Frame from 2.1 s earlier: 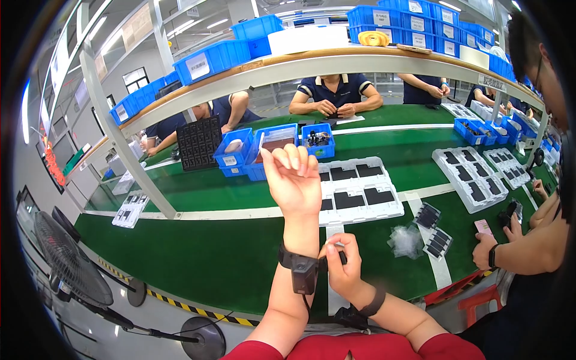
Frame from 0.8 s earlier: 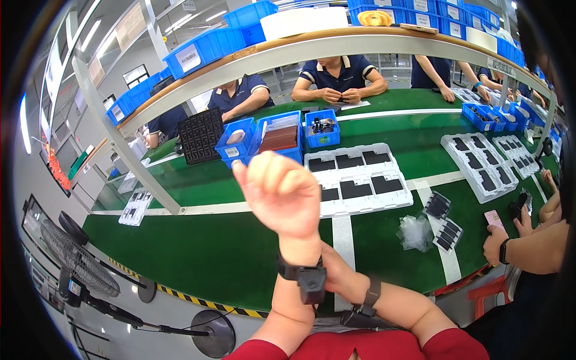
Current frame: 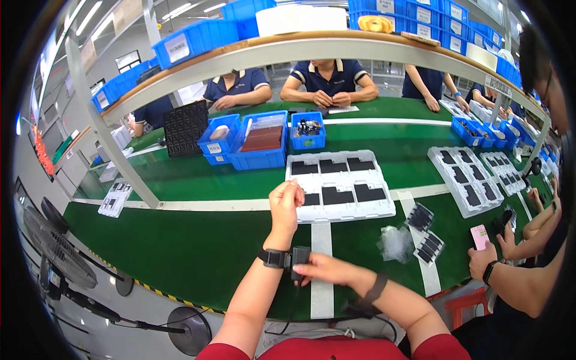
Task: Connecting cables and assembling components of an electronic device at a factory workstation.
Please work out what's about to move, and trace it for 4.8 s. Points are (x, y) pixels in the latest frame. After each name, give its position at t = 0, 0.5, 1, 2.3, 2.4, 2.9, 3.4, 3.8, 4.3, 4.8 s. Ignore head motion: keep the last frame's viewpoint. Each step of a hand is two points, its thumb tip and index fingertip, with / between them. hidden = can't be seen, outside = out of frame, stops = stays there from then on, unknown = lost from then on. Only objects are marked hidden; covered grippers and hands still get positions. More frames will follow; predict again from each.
stack of clear film sheets with black strips: (429, 247) (429, 247) (429, 247) (360, 248) (346, 240) (329, 230) (335, 229) stops
left hand: (290, 178)/(293, 198) (318, 217)/(317, 235) (328, 222)/(327, 236) (340, 228)/(365, 230) (342, 226)/(366, 231) (331, 227)/(346, 227) (329, 231)/(343, 229) (326, 229)/(339, 227) (325, 235)/(333, 228) (327, 234)/(337, 227)
right hand: (300, 258)/(294, 257) (380, 194)/(364, 204) (359, 207)/(349, 217) (373, 245)/(378, 237) (356, 236)/(356, 227) (349, 221)/(348, 221) (345, 225)/(347, 229) (341, 228)/(343, 231) (335, 230)/(340, 234) (429, 210)/(432, 204)

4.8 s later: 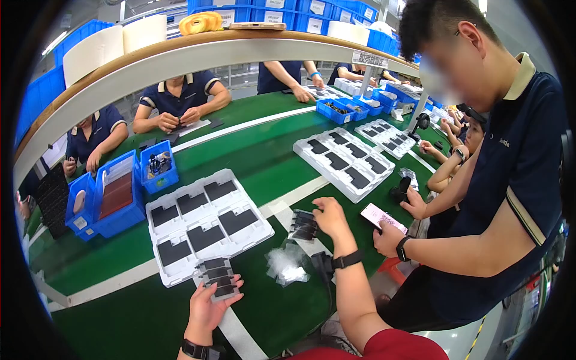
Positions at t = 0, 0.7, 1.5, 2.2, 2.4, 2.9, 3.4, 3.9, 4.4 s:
stack of clear film sheets with black strips: (218, 278) (220, 278) (187, 293) (190, 315) (187, 317) (187, 317) (190, 315) (189, 314) (183, 319)
stack of clear film sheets with black strips: (303, 226) (306, 225) (232, 303) (230, 299) stops
left hand: (216, 284)/(223, 270) (216, 285)/(223, 272) (186, 292)/(197, 275) (189, 313)/(175, 299) (188, 320)/(168, 306) (199, 323)/(175, 318) (202, 321)/(178, 303) (195, 318)/(178, 303) (157, 314)/(140, 301)
right hand: (315, 210)/(316, 202) (311, 227)/(318, 212) (244, 288)/(237, 272) (238, 285)/(232, 274) (243, 285)/(235, 271) (243, 279)/(243, 272) (236, 285)/(235, 280) (232, 283)/(230, 280) (229, 277)/(228, 275)

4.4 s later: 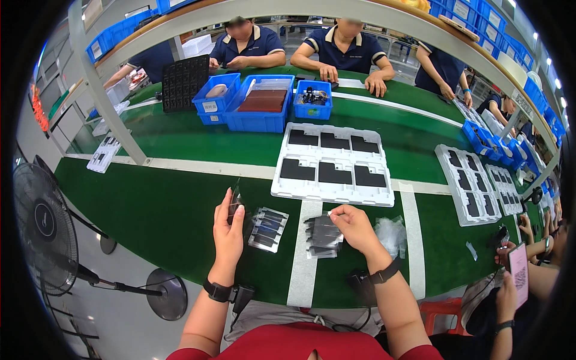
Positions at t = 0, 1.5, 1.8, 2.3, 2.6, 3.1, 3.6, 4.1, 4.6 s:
single clear film sheet with dark strips: (235, 202) (330, 225) stops
left hand: (245, 210)/(235, 192) (324, 225)/(322, 222) (323, 225)/(322, 223) (323, 225)/(322, 222) (323, 225)/(322, 222) (323, 225)/(324, 221) (324, 226)/(325, 221) (323, 225)/(324, 222) (321, 221)/(320, 220)
right hand: (333, 219)/(332, 217) (340, 215)/(341, 219) (339, 215)/(340, 219) (339, 215)/(339, 219) (339, 216)/(339, 218) (340, 214)/(338, 216) (340, 213)/(339, 216) (340, 214)/(338, 216) (350, 208)/(344, 210)

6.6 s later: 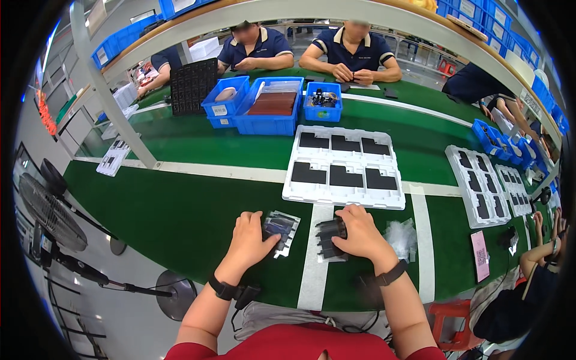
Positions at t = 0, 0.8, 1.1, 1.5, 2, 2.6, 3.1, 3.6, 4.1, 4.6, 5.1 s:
stack of clear film sheets with black strips: (280, 233) (296, 229) (321, 214) (325, 227) (318, 232) (308, 213) (294, 207) (296, 206) (300, 207) (306, 206) (292, 202)
stack of clear film sheets with black strips: (331, 238) (335, 240) (332, 221) (338, 226) (330, 228) (349, 188) (339, 196) (321, 219) (320, 223) (329, 221) (319, 216)
left hand: (274, 233)/(257, 212) (292, 232)/(285, 212) (313, 224)/(329, 206) (324, 228)/(336, 213) (321, 229)/(336, 214) (297, 216)/(301, 196) (282, 196)/(296, 195) (286, 199)/(300, 200) (298, 208)/(304, 201) (319, 218)/(315, 203) (307, 213)/(300, 201)
right hand: (335, 239)/(341, 217) (344, 239)/(341, 226) (344, 220)/(354, 216) (353, 217)/(353, 215) (345, 221)/(346, 218) (354, 193)/(352, 194) (348, 197)/(342, 192) (331, 212)/(321, 207) (323, 215)/(323, 210) (335, 214)/(335, 210) (326, 215)/(323, 215)

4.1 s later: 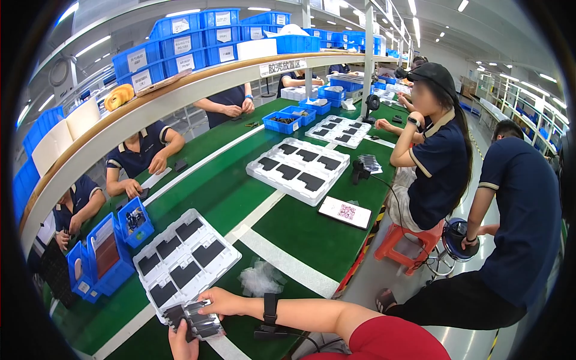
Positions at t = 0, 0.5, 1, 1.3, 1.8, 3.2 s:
stack of clear film sheets with black strips: (182, 320) (181, 319) (172, 324) (169, 321) (172, 321) (210, 325)
left hand: (182, 322)/(183, 313) (197, 318)/(185, 310) (188, 322)/(177, 317) (177, 321)/(174, 316) (175, 322)/(174, 314) (204, 317)/(214, 310)
right hand: (200, 312)/(198, 308) (203, 306)/(203, 301) (201, 311)/(200, 313) (198, 312)/(192, 312) (200, 312)/(189, 308) (208, 305)/(200, 291)

